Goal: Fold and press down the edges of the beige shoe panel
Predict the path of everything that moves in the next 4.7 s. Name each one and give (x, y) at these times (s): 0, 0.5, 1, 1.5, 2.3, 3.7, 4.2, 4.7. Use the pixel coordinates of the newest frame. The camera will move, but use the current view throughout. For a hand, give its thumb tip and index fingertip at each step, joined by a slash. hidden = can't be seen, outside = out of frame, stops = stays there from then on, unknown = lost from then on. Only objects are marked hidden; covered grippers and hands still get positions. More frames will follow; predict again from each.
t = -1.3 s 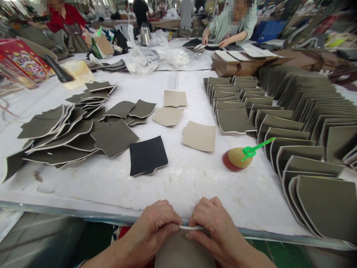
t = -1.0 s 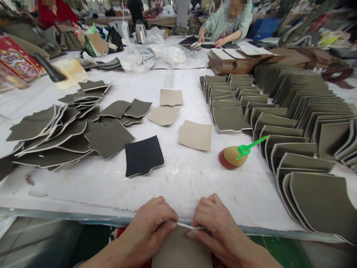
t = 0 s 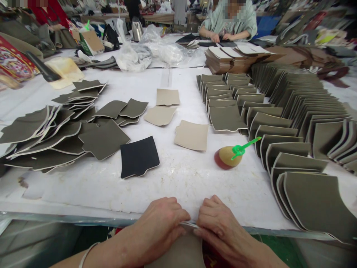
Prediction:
beige shoe panel: (180, 249) (178, 251) (176, 252) (177, 248) (174, 240) hidden (180, 181) (182, 183)
left hand: (182, 228)/(183, 231) (180, 224)/(181, 233) (185, 226)/(182, 234) (184, 218)/(170, 228) (167, 219)/(171, 221) unknown
right hand: (194, 226)/(205, 237) (189, 227)/(191, 233) (187, 224)/(195, 237) (184, 215)/(193, 230) (178, 216)/(179, 223) unknown

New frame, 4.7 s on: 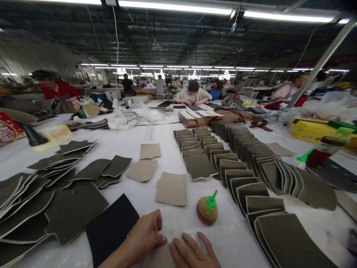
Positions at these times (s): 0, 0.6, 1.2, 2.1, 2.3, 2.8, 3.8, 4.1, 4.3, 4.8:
beige shoe panel: (162, 258) outside outside outside outside outside outside outside outside outside
left hand: (161, 240)/(160, 229) outside/(191, 255) (163, 267)/(171, 241) outside outside outside outside outside outside outside
right hand: (181, 254)/(173, 245) outside/(188, 259) outside/(198, 265) outside outside outside outside outside outside outside

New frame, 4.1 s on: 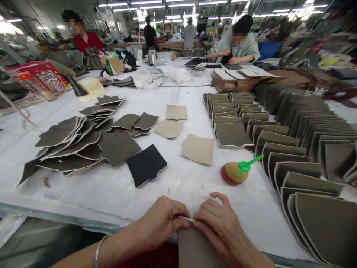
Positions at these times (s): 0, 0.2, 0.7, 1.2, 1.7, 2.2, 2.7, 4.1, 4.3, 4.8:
beige shoe panel: (195, 249) (197, 245) (196, 244) (194, 243) (194, 245) (200, 243) (202, 245) (206, 224) (204, 224) (197, 227)
left hand: (188, 226)/(192, 228) (182, 227)/(188, 228) (182, 224)/(186, 227) (184, 217)/(186, 224) (184, 219)/(183, 230) (185, 217)/(184, 224) (193, 218)/(190, 222) (191, 198)/(185, 203) (193, 200)/(185, 202) (191, 207)/(185, 204)
right hand: (198, 217)/(197, 226) (198, 220)/(194, 216) (197, 219)/(195, 221) (195, 215)/(189, 220) (195, 214)/(191, 225) (199, 218)/(198, 220) (198, 215)/(201, 223) (223, 206)/(222, 214) (220, 203)/(222, 217) (207, 210)/(201, 199)

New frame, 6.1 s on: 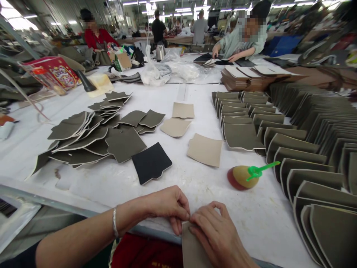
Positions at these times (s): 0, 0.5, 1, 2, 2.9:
right hand: (195, 221)/(190, 224) (198, 225)/(192, 232) (197, 225)/(192, 231) (197, 223)/(192, 229) (199, 225)/(190, 227)

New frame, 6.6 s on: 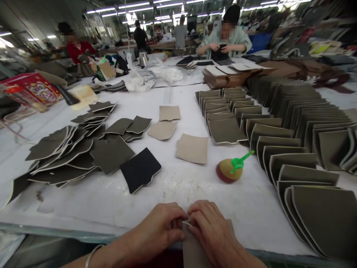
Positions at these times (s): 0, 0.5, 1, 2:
left hand: (184, 235)/(189, 230) (182, 221)/(188, 230) stops

